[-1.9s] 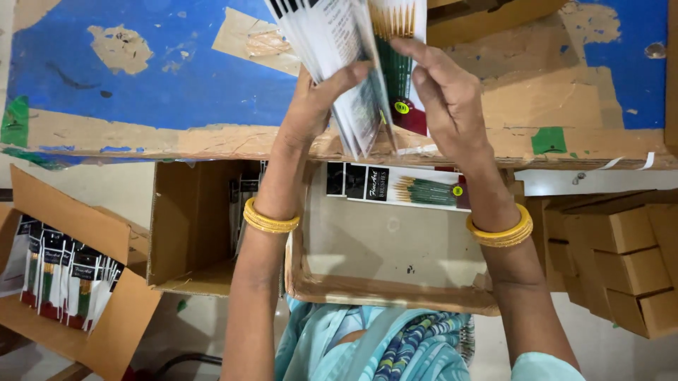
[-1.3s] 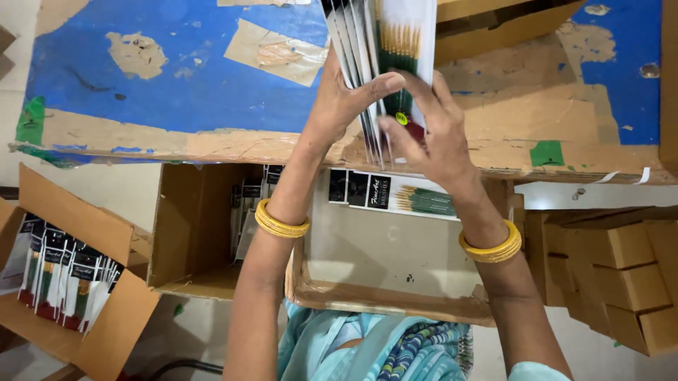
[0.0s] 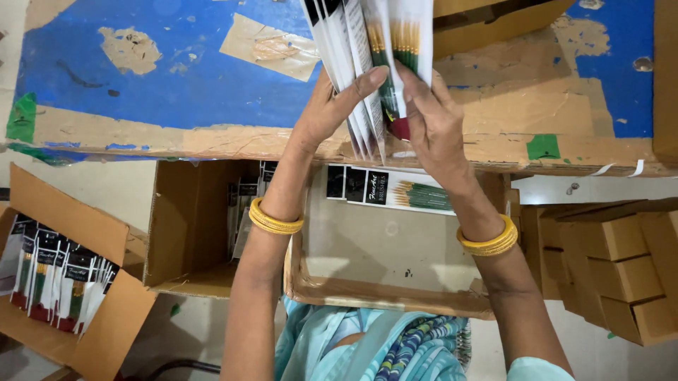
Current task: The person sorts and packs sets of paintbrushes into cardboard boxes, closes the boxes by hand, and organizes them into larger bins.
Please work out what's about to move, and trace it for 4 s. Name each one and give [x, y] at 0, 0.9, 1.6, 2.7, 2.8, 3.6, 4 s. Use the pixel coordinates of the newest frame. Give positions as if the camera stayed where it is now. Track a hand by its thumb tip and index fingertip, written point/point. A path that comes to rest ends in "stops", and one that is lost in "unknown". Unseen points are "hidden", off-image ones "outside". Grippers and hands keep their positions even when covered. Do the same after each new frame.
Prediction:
bundle of green paintbrush packs: [376, 58] [378, 59] [380, 55] [378, 50] [376, 45] [383, 47] [375, 44]
left hand: [381, 76]/[380, 67] [378, 73]/[379, 62] [382, 81]/[374, 54] [381, 80]/[360, 33] [361, 74]/[358, 45] [381, 81]/[367, 37] [317, 72]/[354, 43]
right hand: [407, 92]/[397, 66] [400, 94]/[403, 72] [411, 92]/[409, 64] [375, 128]/[387, 81] [387, 117]/[389, 79] [390, 110]/[395, 73] [393, 108]/[398, 72]

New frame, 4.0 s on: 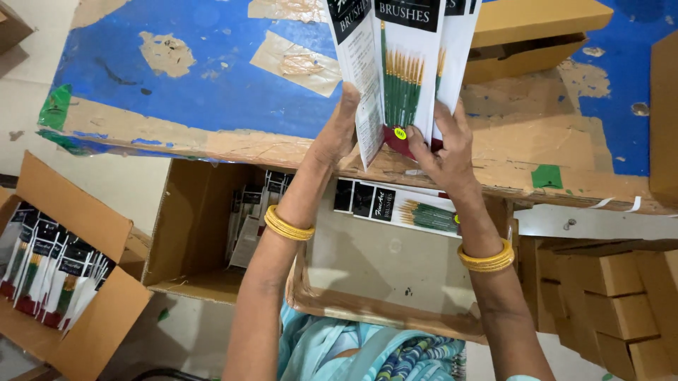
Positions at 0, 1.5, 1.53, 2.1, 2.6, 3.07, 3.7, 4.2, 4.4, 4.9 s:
bundle of green paintbrush packs: [403, 69] [427, 141] [416, 142] [449, 67] [443, 101] [446, 106] [463, 111] [469, 109] [474, 102] [469, 112]
long brown cardboard box: [517, 37] [480, 43] [481, 45] [503, 99] [496, 84] [503, 98] [490, 105] [499, 98] [493, 96] [512, 111]
left hand: [347, 89]/[381, 67] [389, 26]/[379, 10] [388, 25]/[379, 9] [370, 85]/[378, 71] [366, 84]/[366, 54] [389, 93]/[380, 64] [423, 107]/[411, 92] [407, 113]/[439, 57] [404, 117]/[437, 56] [402, 111]/[407, 62]
right hand: [414, 127]/[422, 95] [473, 208]/[464, 162] [466, 202]/[454, 153] [483, 120]/[474, 90] [548, 99]/[516, 79] [437, 108]/[413, 87] [549, 103]/[552, 94] [577, 108]/[574, 116] [590, 117]/[581, 104] [583, 114]/[574, 90]

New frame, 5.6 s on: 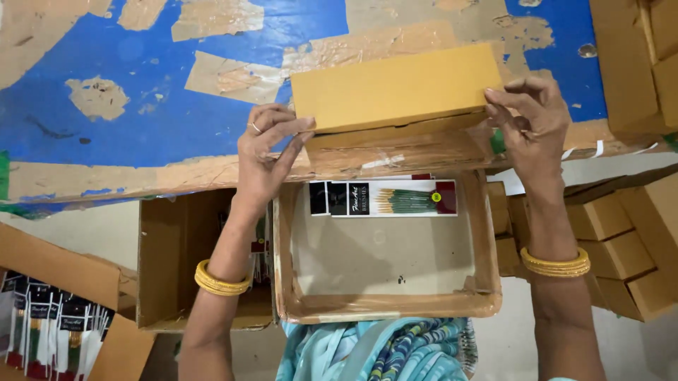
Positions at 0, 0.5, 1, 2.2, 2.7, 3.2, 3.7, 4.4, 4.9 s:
long brown cardboard box: [396, 95] [391, 101] [392, 101] [419, 121] hidden hidden hidden hidden hidden
long brown cardboard box: hidden hidden hidden hidden hidden [480, 266] [480, 266] [474, 254] [472, 250]
left hand: [307, 136]/[309, 119] [303, 148]/[298, 123] [306, 153]/[306, 135] [343, 141]/[316, 78] outside [651, 194]/[659, 184] [549, 206]/[587, 149] [549, 211]/[589, 155] [540, 202]/[581, 150]
right hand: [490, 106]/[489, 90] [486, 110]/[485, 104] [427, 132]/[428, 112] [493, 187]/[541, 81] unknown

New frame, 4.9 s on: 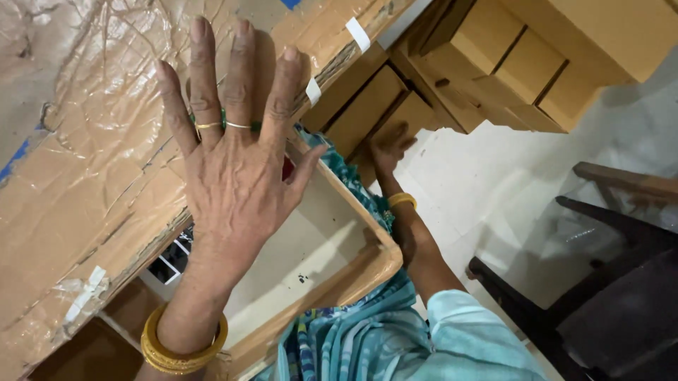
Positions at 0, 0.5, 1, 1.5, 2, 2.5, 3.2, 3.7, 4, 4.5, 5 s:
long brown cardboard box: [398, 132] [401, 143] [461, 153] outside outside stops
bunch of black and white paintbrush packs: hidden hidden hidden hidden hidden [189, 271] [179, 266] [182, 270] [187, 265] [175, 294] [141, 350]
left hand: [324, 150]/[293, 52] [326, 141]/[300, 41] [329, 209]/[298, 146] outside outside [187, 293]/[183, 298] [194, 272]/[178, 281] [196, 275]/[186, 279] [201, 271]/[192, 274] [175, 304]/[182, 289] [167, 341]/[159, 333]
right hand: [369, 139]/[405, 125] [378, 165]/[402, 154] [488, 216]/[472, 159] outside outside outside [53, 355]/[9, 357] [49, 368]/[10, 370] [37, 379]/outside outside [125, 376]/[94, 365]

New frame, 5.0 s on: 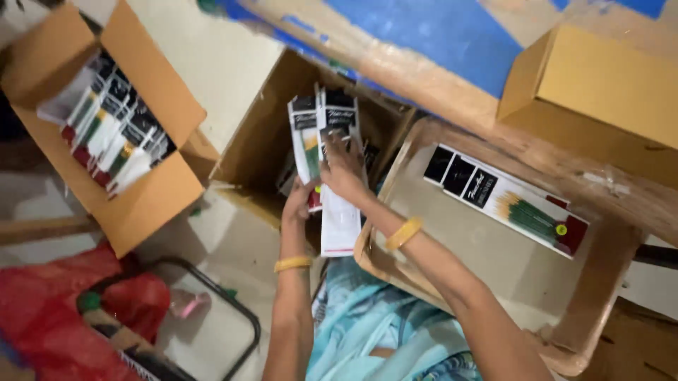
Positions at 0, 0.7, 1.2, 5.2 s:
bunch of black and white paintbrush packs: [331, 164] [285, 154] [472, 231] [477, 244]
left hand: [322, 176]/[319, 164] [312, 208]/[310, 180] [492, 293]/[509, 290] [352, 184]/[349, 177]
right hand: [321, 163]/[328, 132] [339, 215]/[330, 194] [516, 293]/[510, 272] unknown

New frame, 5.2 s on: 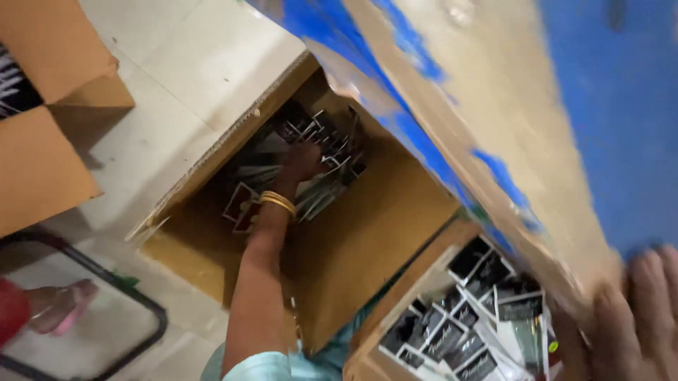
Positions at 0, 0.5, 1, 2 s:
bunch of black and white paintbrush packs: [312, 157] [319, 173] outside outside

